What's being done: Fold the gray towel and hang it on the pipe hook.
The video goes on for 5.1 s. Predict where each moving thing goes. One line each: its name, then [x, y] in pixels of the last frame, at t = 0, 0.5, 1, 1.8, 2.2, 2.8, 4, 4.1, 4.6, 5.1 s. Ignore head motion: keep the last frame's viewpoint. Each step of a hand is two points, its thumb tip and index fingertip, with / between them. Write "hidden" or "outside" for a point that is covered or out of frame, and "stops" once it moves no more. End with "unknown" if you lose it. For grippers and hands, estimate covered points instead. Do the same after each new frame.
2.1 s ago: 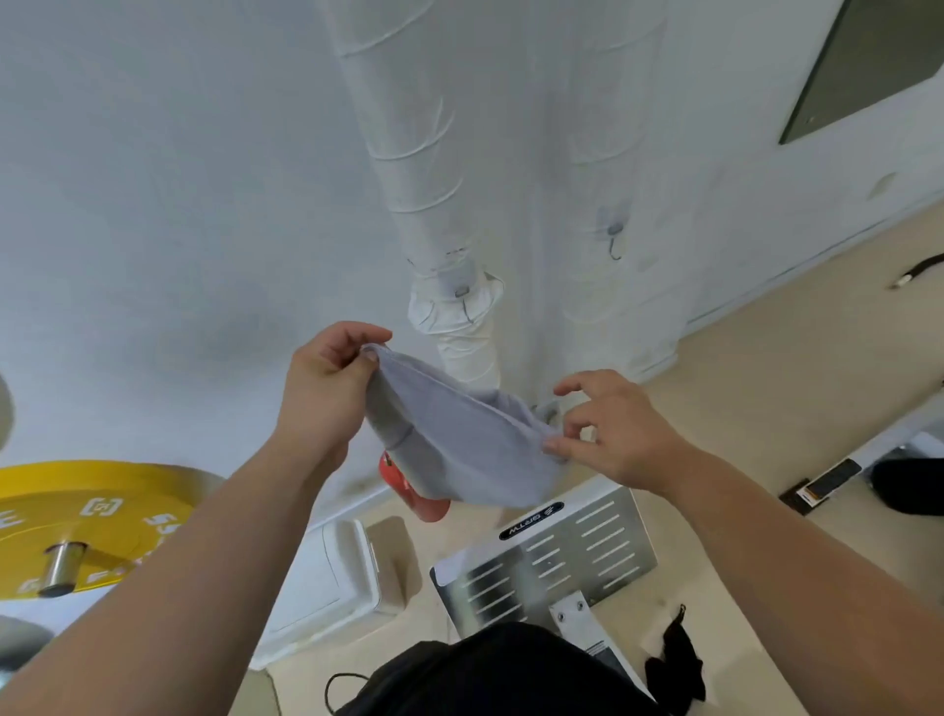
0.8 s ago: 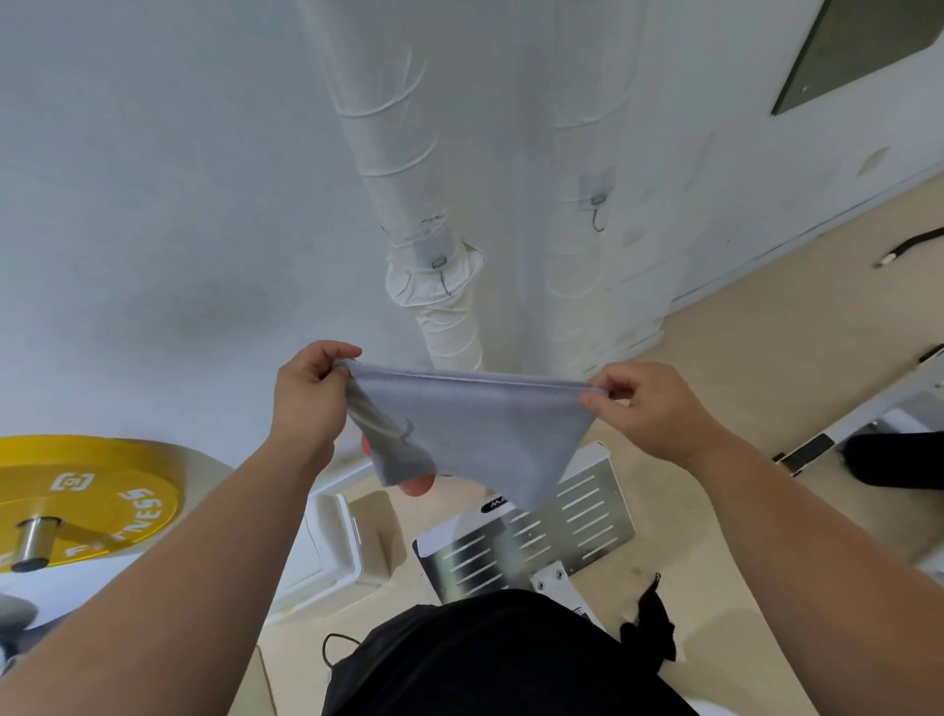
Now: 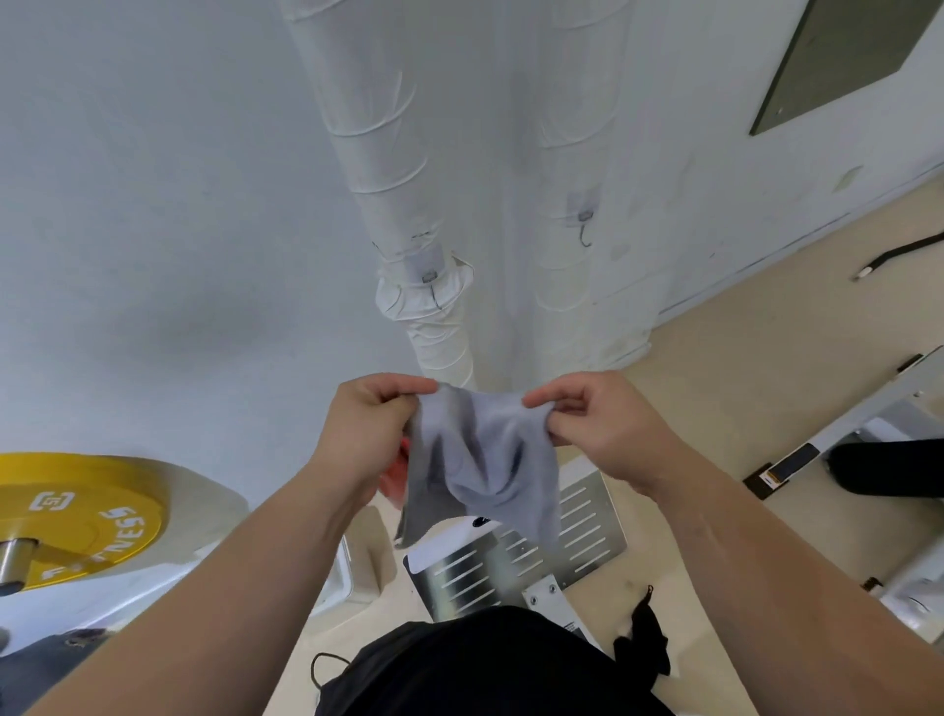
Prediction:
gray towel: [482, 462] [509, 490] [496, 493] [490, 406] [499, 439] [446, 380] [441, 409] [420, 405] [331, 368] [299, 361]
left hand: [403, 406]/[432, 389] [460, 416]/[472, 388] [484, 422]/[493, 387] [415, 395]/[471, 363] [471, 372]/[503, 357] [391, 318]/[411, 271] [444, 429]/[441, 381] [431, 438]/[420, 377] [330, 414]/[322, 354] [281, 360]/[294, 347]
right hand: [547, 418]/[525, 406] [485, 436]/[494, 429] [485, 423]/[513, 410] [530, 346]/[537, 320] [548, 371]/[532, 374] [518, 434]/[491, 424] [445, 387]/[439, 358] [429, 378]/[423, 350] [363, 375]/[358, 333] [295, 371]/[323, 293]

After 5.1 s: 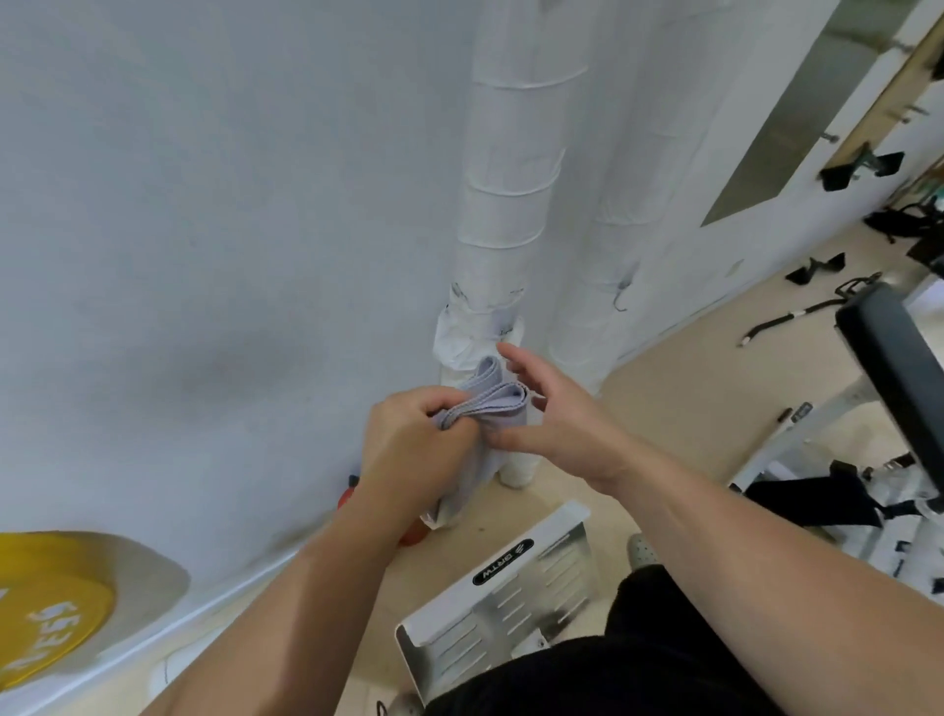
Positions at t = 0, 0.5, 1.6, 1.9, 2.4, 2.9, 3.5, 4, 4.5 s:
gray towel: [482, 421] [696, 304] [813, 220] [850, 142] outside outside outside outside outside
left hand: [464, 419]/[489, 406] [636, 325]/[595, 280] [727, 254]/[727, 201] [757, 191]/[764, 153] outside outside outside outside outside
right hand: [481, 431]/[492, 348] [676, 272]/[684, 232] [755, 278]/[740, 210] [780, 187]/[781, 155] outside outside outside outside outside

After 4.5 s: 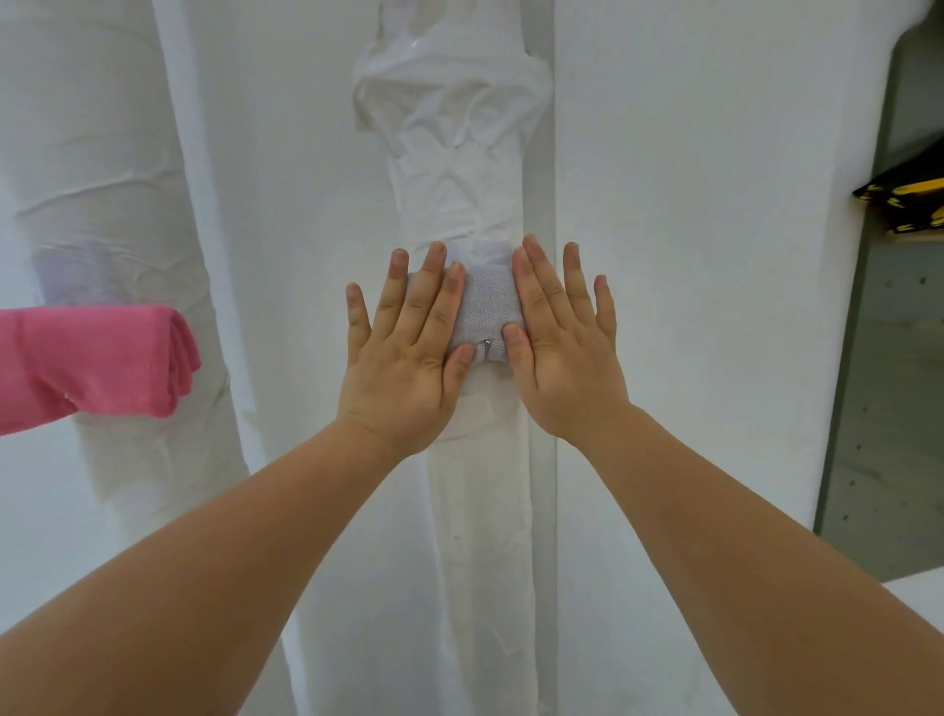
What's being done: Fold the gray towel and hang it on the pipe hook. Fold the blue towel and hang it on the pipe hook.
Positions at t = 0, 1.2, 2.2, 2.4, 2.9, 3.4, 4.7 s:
gray towel: [485, 303] [283, 341] hidden hidden hidden hidden hidden
left hand: [468, 339]/[445, 263] [99, 644]/[157, 524] unknown
right hand: [514, 318]/[525, 253] [214, 608]/[279, 538] unknown

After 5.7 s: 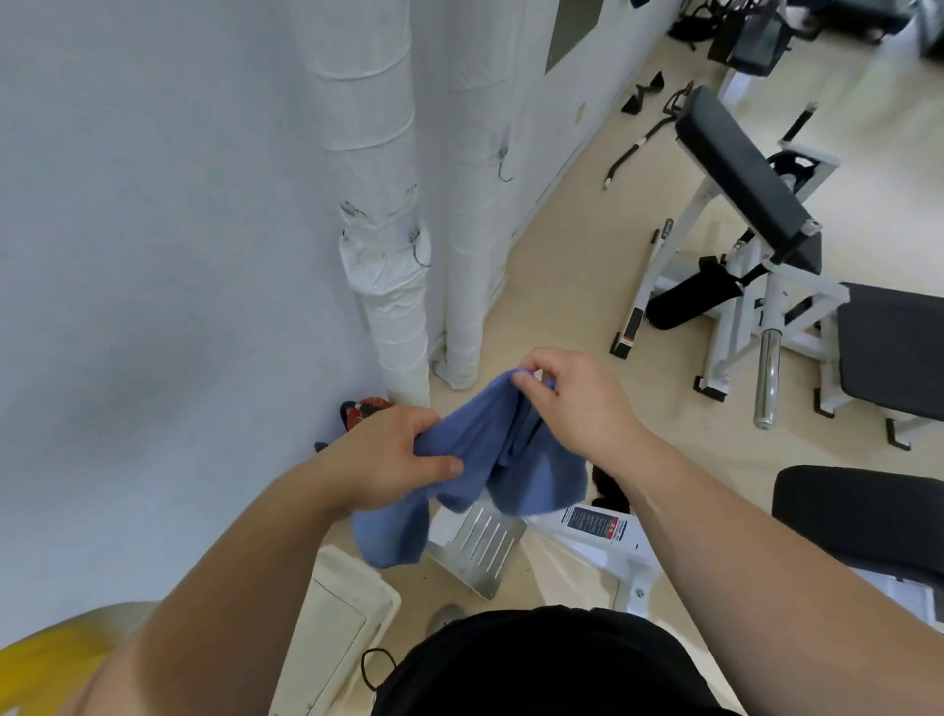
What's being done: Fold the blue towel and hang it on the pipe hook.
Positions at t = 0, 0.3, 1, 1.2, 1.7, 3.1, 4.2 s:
blue towel: [479, 450] [449, 460] [450, 491] [443, 466] [483, 448] [696, 373] [629, 317]
left hand: [456, 466]/[434, 462] [416, 507]/[404, 490] [441, 430]/[445, 449] [444, 427]/[456, 421] [460, 395]/[487, 389] [617, 332]/[626, 325] [462, 346]/[501, 335]
right hand: [518, 371]/[522, 385] [545, 347]/[541, 362] [476, 412]/[468, 409] [480, 420]/[455, 402] [471, 405]/[483, 386] [626, 327]/[639, 330] [647, 232]/[667, 227]

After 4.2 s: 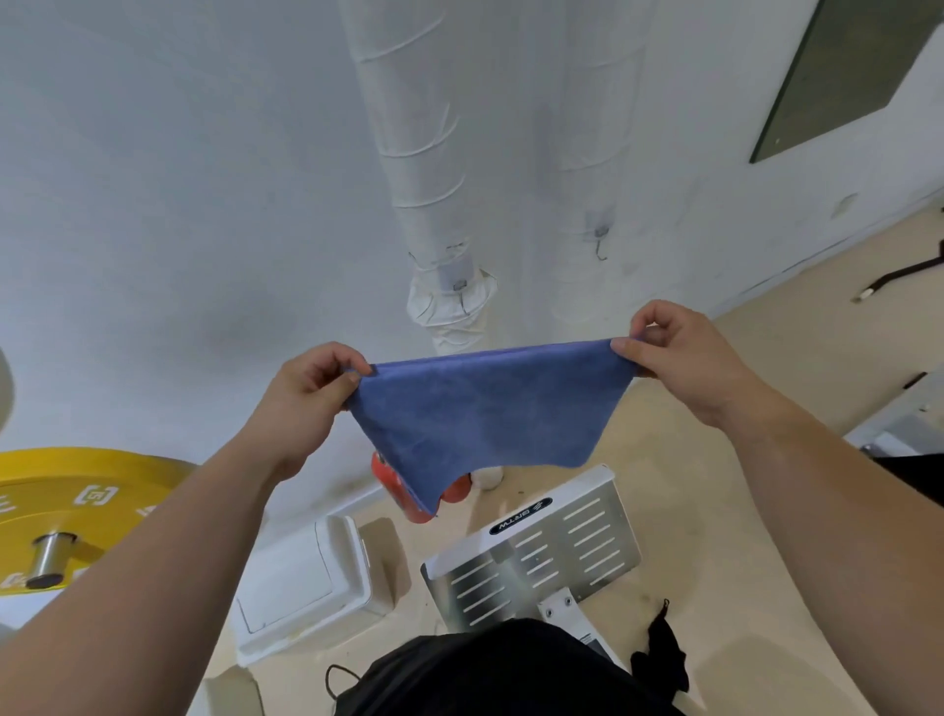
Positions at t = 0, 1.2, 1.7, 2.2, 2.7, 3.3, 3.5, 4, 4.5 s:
blue towel: [484, 410] [518, 501] [509, 486] [490, 440] [459, 447] [515, 454] [527, 445] [504, 410] [497, 441]
left hand: [348, 376]/[370, 378] [491, 422]/[471, 411] [493, 444]/[498, 423] [426, 402]/[459, 402] [408, 371]/[454, 367] [453, 422]/[518, 409] [488, 423]/[524, 407] [461, 370]/[507, 330] [392, 419]/[423, 369]
right hand: [615, 343]/[633, 345] [505, 435]/[506, 427] [503, 430]/[514, 405] [556, 404]/[566, 403] [531, 428]/[533, 424] [545, 357]/[546, 341] [570, 382]/[563, 391] [532, 471]/[520, 440] [597, 468]/[576, 463]

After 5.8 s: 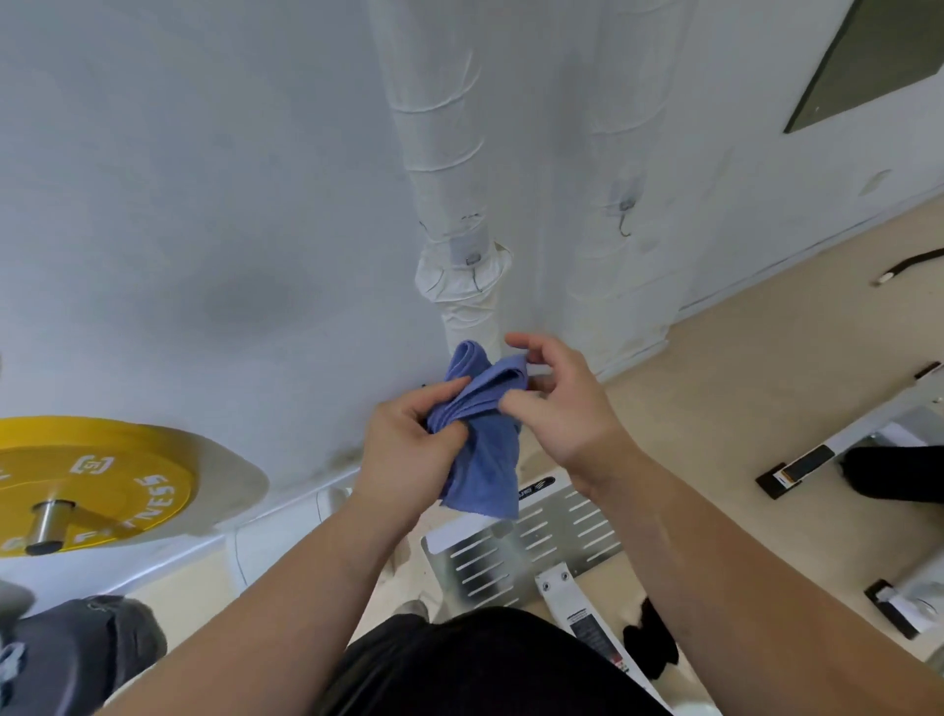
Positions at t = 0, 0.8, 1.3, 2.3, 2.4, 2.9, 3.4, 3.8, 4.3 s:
blue towel: [481, 428] [351, 412] [343, 374] [486, 307] [490, 301] [476, 253] [474, 268] [480, 265] [472, 270]
left hand: [454, 429]/[474, 380] [322, 401]/[307, 343] [325, 400]/[335, 342] [467, 304]/[458, 275] [486, 307]/[465, 277] [467, 278]/[449, 242] [471, 293]/[440, 293] [469, 279]/[468, 256] [451, 288]/[460, 281]
right hand: [503, 392]/[505, 340] [395, 360]/[399, 328] [374, 390]/[366, 347] [518, 289]/[508, 261] [520, 284]/[509, 274] [498, 272]/[501, 245] [493, 281]/[501, 263] [485, 279]/[499, 265] [482, 281]/[497, 261]

